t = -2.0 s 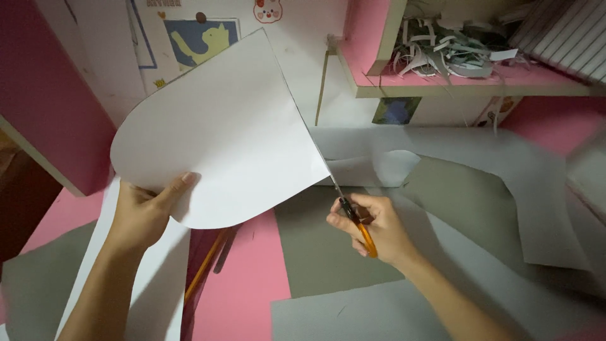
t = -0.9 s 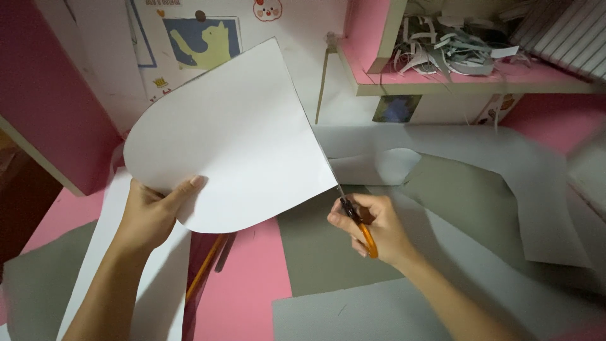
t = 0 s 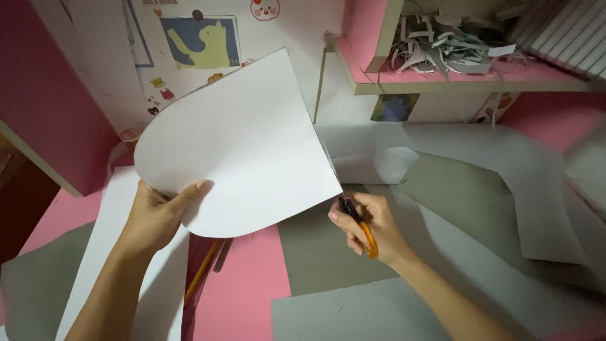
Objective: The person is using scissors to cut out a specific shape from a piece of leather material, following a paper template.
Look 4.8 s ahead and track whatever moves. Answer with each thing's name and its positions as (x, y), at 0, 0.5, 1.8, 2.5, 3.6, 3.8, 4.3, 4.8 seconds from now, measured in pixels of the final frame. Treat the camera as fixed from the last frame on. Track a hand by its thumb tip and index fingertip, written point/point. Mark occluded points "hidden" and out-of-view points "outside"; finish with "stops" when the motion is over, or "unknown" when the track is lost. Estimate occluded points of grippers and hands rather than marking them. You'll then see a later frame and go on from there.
orange-handled scissors: (348, 208) (349, 210) (354, 213) (359, 214) (357, 213) (361, 214) (363, 207) (362, 206)
arch-shaped gray-green leather piece with white paper backing: (241, 155) (243, 156) (255, 165) (263, 173) (267, 178) (271, 181) (275, 188) (275, 186)
left hand: (213, 177)/(209, 166) (210, 182)/(207, 169) (219, 188)/(223, 169) (229, 192)/(232, 177) (233, 194)/(237, 178) (235, 198)/(238, 179) (242, 202)/(248, 185) (240, 200)/(245, 183)
right hand: (331, 215)/(333, 216) (327, 210)/(338, 222) (335, 216)/(335, 214) (339, 214)/(341, 213) (342, 224)/(331, 206) (338, 212)/(336, 208) (331, 207)/(331, 207) (326, 220)/(337, 212)

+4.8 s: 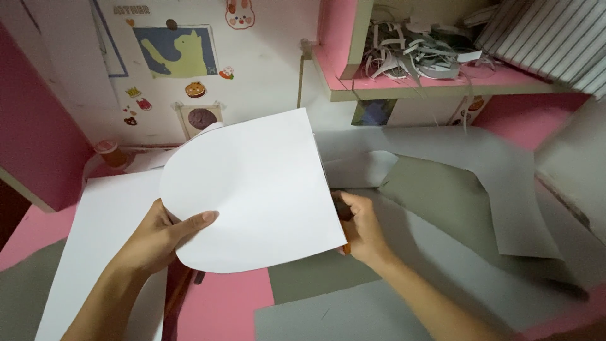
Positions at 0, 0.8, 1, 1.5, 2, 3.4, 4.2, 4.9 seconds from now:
orange-handled scissors: (343, 212) (347, 216) (346, 215) (335, 205) (358, 199) (357, 185) (342, 206) (364, 181)
arch-shaped gray-green leather piece with white paper backing: (256, 195) (265, 210) (265, 211) (251, 210) (266, 241) (269, 248) (266, 233) (258, 230)
left hand: (219, 211)/(225, 194) (222, 224)/(228, 191) (222, 226)/(226, 191) (215, 219)/(226, 203) (228, 233)/(239, 211) (230, 239)/(235, 233) (205, 203)/(197, 196) (233, 219)/(235, 208)
right hand: (308, 228)/(318, 220) (322, 210)/(321, 206) (323, 208)/(329, 215) (323, 215)/(319, 200) (332, 188)/(331, 184) (326, 201)/(334, 183) (328, 239)/(327, 209) (342, 183)/(349, 181)

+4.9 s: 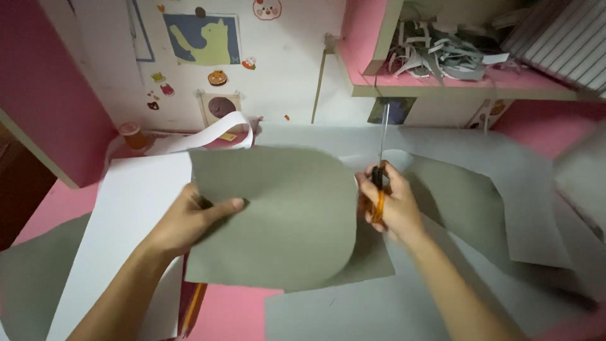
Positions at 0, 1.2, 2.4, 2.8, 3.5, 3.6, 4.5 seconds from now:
orange-handled scissors: (379, 176) (354, 200) (352, 201) (352, 197) (347, 197) stops
arch-shaped gray-green leather piece with white paper backing: (273, 216) (262, 191) (259, 189) (260, 194) (251, 194) stops
left hand: (250, 203)/(252, 194) (238, 187)/(235, 193) (241, 185)/(235, 195) (239, 187)/(234, 193) (234, 187)/(228, 192) (231, 188)/(224, 195) (229, 192)/(223, 197)
right hand: (357, 177)/(364, 175) (342, 210)/(350, 221) (336, 209)/(345, 216) (345, 202)/(354, 215) (340, 204)/(353, 219) (336, 208)/(352, 219) (330, 206)/(339, 218)

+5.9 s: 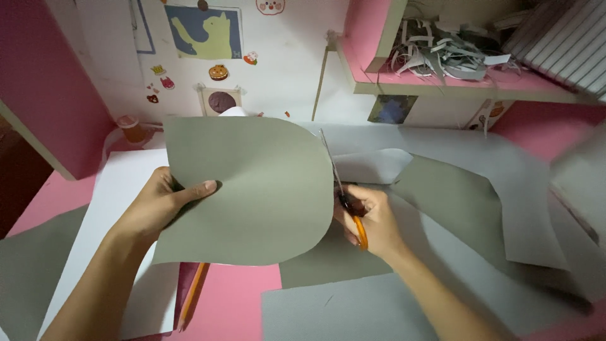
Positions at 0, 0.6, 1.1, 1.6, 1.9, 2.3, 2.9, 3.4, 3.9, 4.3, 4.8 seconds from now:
orange-handled scissors: (345, 199) (342, 201) (343, 205) (340, 206) (340, 207) (340, 209) (340, 211) (337, 211) (336, 212) (335, 213) (341, 203)
arch-shaped gray-green leather piece with white paper backing: (248, 191) (239, 192) (239, 212) (237, 213) (235, 213) (231, 217) (235, 220) (235, 226) (232, 225) stops
left hand: (229, 187)/(221, 190) (213, 186)/(209, 189) (218, 200)/(216, 200) (217, 201)/(213, 205) (213, 203)/(208, 205) (212, 204)/(207, 208) (215, 206)/(214, 208) stops
right hand: (330, 209)/(342, 216) (332, 217)/(333, 215) (331, 221)/(340, 223) (330, 219)/(334, 224) (329, 222)/(332, 224) (338, 221)/(336, 222) (330, 225)/(330, 227) (330, 229)/(336, 232) (329, 228)/(330, 228) (327, 229)/(338, 230) (328, 222)/(343, 219)

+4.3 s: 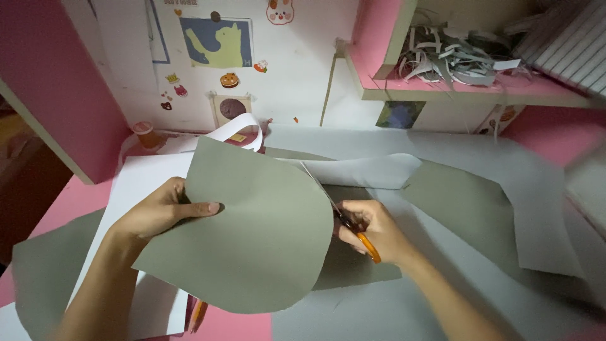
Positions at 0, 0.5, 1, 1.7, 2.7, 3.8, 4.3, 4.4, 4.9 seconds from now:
orange-handled scissors: (343, 217) (348, 207) (363, 188) (366, 188) (374, 180) (340, 207) (340, 207) (340, 208) (356, 200)
arch-shaped gray-green leather piece with white paper backing: (242, 226) (242, 223) (265, 174) (278, 225) (285, 225) (300, 276) (299, 291) (300, 292) (303, 279)
left hand: (225, 211)/(224, 214) (223, 210)/(224, 211) (226, 178)/(230, 168) (257, 221)/(256, 216) (265, 210)/(263, 208) (337, 300)/(353, 256) outside outside (307, 239)/(306, 171)
right hand: (335, 233)/(345, 234) (336, 226)/(351, 223) (339, 204)/(351, 201) (350, 202)/(351, 182) (351, 188)/(354, 182) (339, 225)/(333, 202) (339, 227)/(336, 214) (337, 227)/(333, 212) (340, 221)/(341, 195)

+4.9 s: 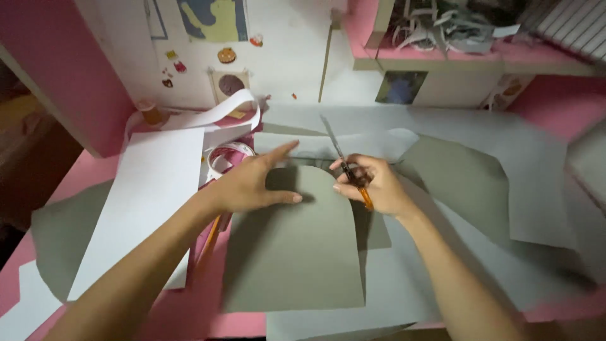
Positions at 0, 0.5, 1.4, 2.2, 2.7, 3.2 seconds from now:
orange-handled scissors: (348, 171) (361, 160) (389, 161) (388, 157) (386, 161) (390, 157)
arch-shaped gray-green leather piece with white paper backing: (294, 242) (283, 220) (201, 207) stops
left hand: (299, 206)/(299, 142) (271, 162)/(278, 154) (347, 218)/(342, 178) (300, 179)/(300, 178) (322, 179)/(317, 180) (355, 178)/(351, 178)
right hand: (333, 191)/(335, 167) (346, 188)/(343, 165) (380, 177)/(398, 155) (387, 172)/(393, 180) (387, 169)/(394, 161) (384, 167)/(403, 148)

